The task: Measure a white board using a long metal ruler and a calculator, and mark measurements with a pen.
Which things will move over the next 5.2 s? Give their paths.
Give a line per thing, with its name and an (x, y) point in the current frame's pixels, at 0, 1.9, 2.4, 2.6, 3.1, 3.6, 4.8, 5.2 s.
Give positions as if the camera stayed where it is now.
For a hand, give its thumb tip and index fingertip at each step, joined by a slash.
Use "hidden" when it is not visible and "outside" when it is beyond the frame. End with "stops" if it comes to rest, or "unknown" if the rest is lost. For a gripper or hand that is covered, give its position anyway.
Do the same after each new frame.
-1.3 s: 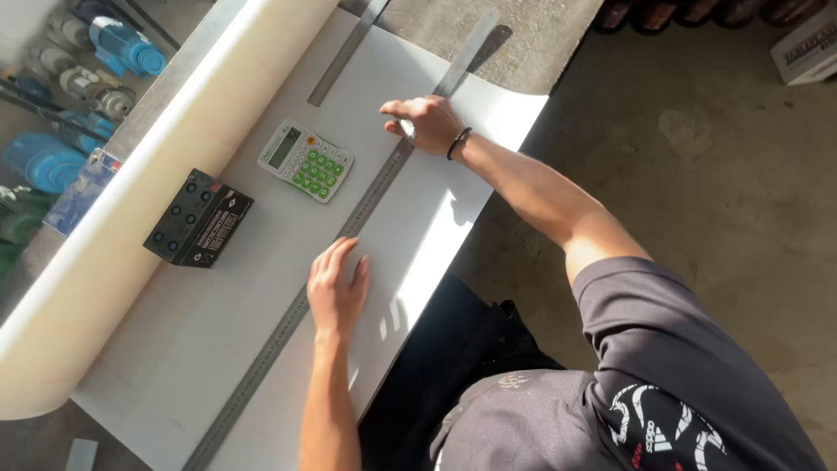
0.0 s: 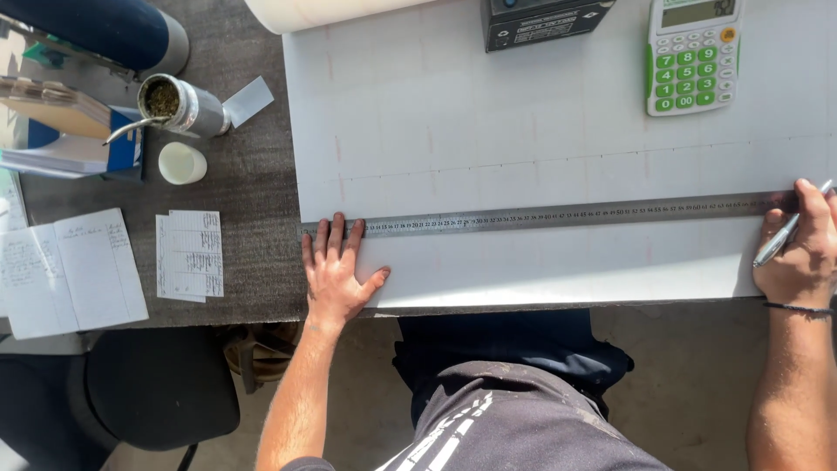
long metal ruler: (562, 215) (515, 241) (559, 264) (549, 269) (541, 255) (561, 252) (516, 265) (516, 265)
silver and red pen: (789, 229) hidden hidden (792, 316) (763, 293) (787, 297) (761, 246) (679, 262)
left hand: (390, 269)/(358, 224) (353, 267)/(354, 256) (371, 256)/(376, 247) (390, 274)/(387, 260) (376, 293)/(380, 286) (374, 270)/(378, 256) unknown

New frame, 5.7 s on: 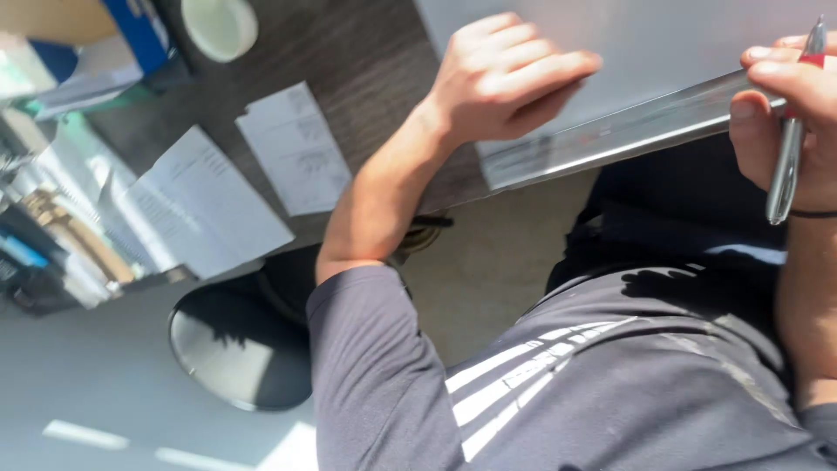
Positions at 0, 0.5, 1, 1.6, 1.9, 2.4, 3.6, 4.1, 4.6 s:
long metal ruler: (641, 127) (620, 124) (668, 114) (673, 121) (672, 134) (740, 94) (743, 112) stops
silver and red pen: (794, 124) (668, 117) (706, 104) (713, 109) (710, 121) (721, 176) (665, 180) stops
left hand: (577, 74)/(592, 60) (555, 113)/(563, 95) (530, 106)/(546, 83) (533, 105)/(551, 82) (533, 113)/(557, 85) (543, 103)/(566, 79) (565, 104)/(605, 67) stops
right hand: (737, 90)/(759, 72) (611, 92)/(615, 92) (644, 96)/(657, 94) (652, 98)/(663, 96) (649, 111)/(655, 110) (648, 171)/(660, 121) (597, 134)/(619, 145) stops

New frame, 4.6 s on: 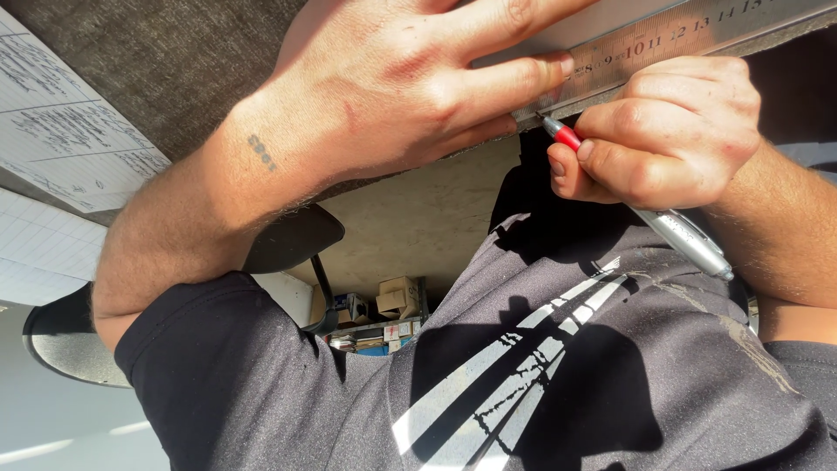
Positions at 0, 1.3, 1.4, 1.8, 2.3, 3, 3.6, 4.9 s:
long metal ruler: (674, 39) (681, 48) (684, 47) (693, 49) (691, 49) (687, 55) (684, 59) (678, 66)
silver and red pen: (636, 198) (655, 209) (677, 212) (764, 176) (745, 172) (738, 178) (733, 180) (730, 187)
left hand: (519, 97)/(587, 47) (523, 104)/(581, 55) (523, 107)/(582, 55) (534, 106)/(596, 59) (534, 104)/(593, 56) (539, 106)/(592, 63) (538, 110)/(592, 67) (537, 115)/(591, 73)
right hand: (551, 125)/(582, 144) (567, 142)/(602, 158) (582, 145)/(623, 162) (665, 101)/(701, 124) (651, 99)/(682, 120) (651, 100)/(675, 126) (647, 105)/(669, 128) (646, 113)/(667, 135)

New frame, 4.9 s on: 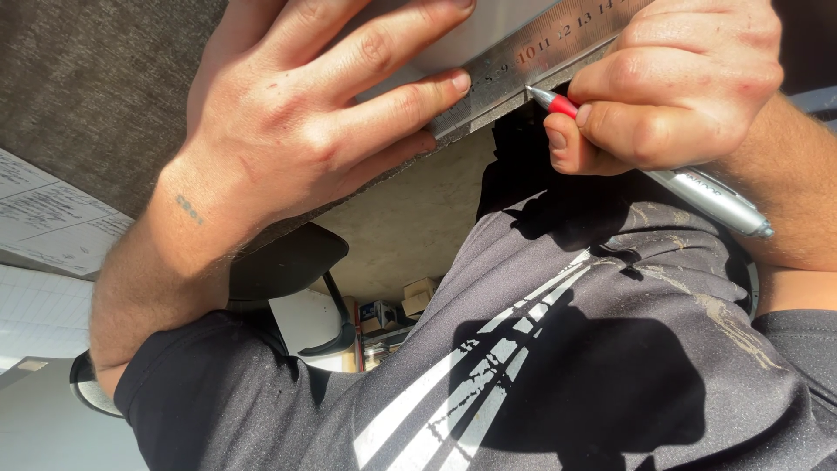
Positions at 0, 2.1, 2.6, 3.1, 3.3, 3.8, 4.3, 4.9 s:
long metal ruler: (549, 50) outside outside outside outside outside outside hidden
silver and red pen: (650, 164) hidden outside hidden outside hidden outside outside
left hand: (426, 125)/(458, 76) (356, 130)/(377, 77) (371, 141)/(393, 84) (377, 160)/(393, 105) (375, 162)/(391, 106) (377, 158)/(391, 100) (373, 163)/(387, 104) (372, 163)/(385, 106)

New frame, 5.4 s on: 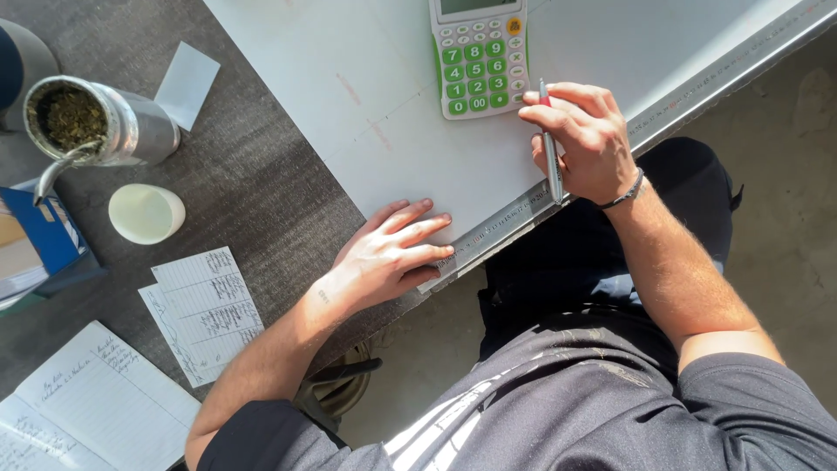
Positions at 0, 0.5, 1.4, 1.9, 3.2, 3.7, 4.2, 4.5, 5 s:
long metal ruler: (647, 118) (515, 242) (501, 259) (482, 257) (474, 245) stops
silver and red pen: (549, 141) (557, 186) (506, 216) hidden (573, 259) (564, 264) stops
left hand: (433, 280)/(446, 249) (443, 292)/(456, 263) (475, 266)/(486, 246) (468, 251)/(482, 233) (460, 237)/(476, 223) (461, 237)/(479, 221) stops
right hand: (535, 136)/(525, 112) (528, 185)/(534, 149) (489, 228)/(475, 196) unknown

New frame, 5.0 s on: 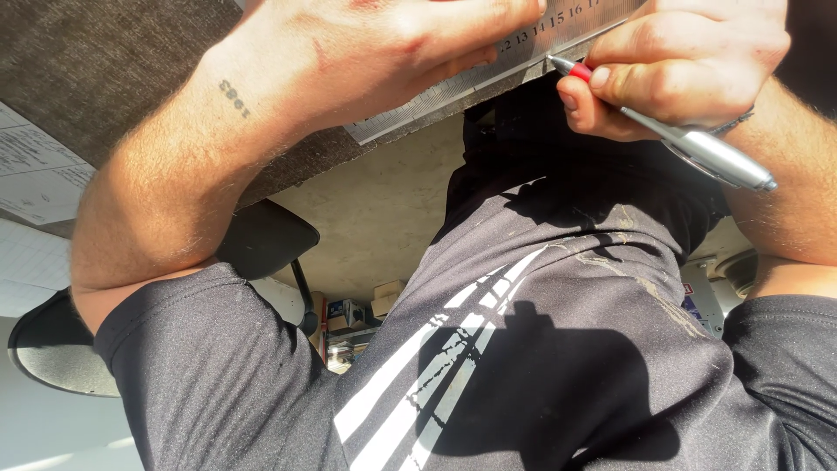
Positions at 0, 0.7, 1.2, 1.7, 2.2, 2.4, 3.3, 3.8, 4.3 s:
long metal ruler: (510, 56) (510, 60) (567, 35) (615, 25) (559, 36) (543, 46) outside outside outside
silver and red pen: (660, 122) (657, 125) (737, 86) outside (680, 36) (641, 39) (624, 139) stops
left hand: (486, 35)/(531, 0) (489, 42)/(528, 8) (489, 56)/(536, 3) (486, 80)/(530, 33) (473, 56)/(483, 33) (488, 52)/(517, 16) (486, 34)/(538, 3) (499, 43)/(541, 1) (498, 32)/outside
right hand: (558, 80)/(591, 92) (557, 83)/(590, 94) (626, 60)/(685, 27) outside outside outside (542, 77)/(587, 92) (541, 77)/(569, 91) (541, 72)/(570, 85)

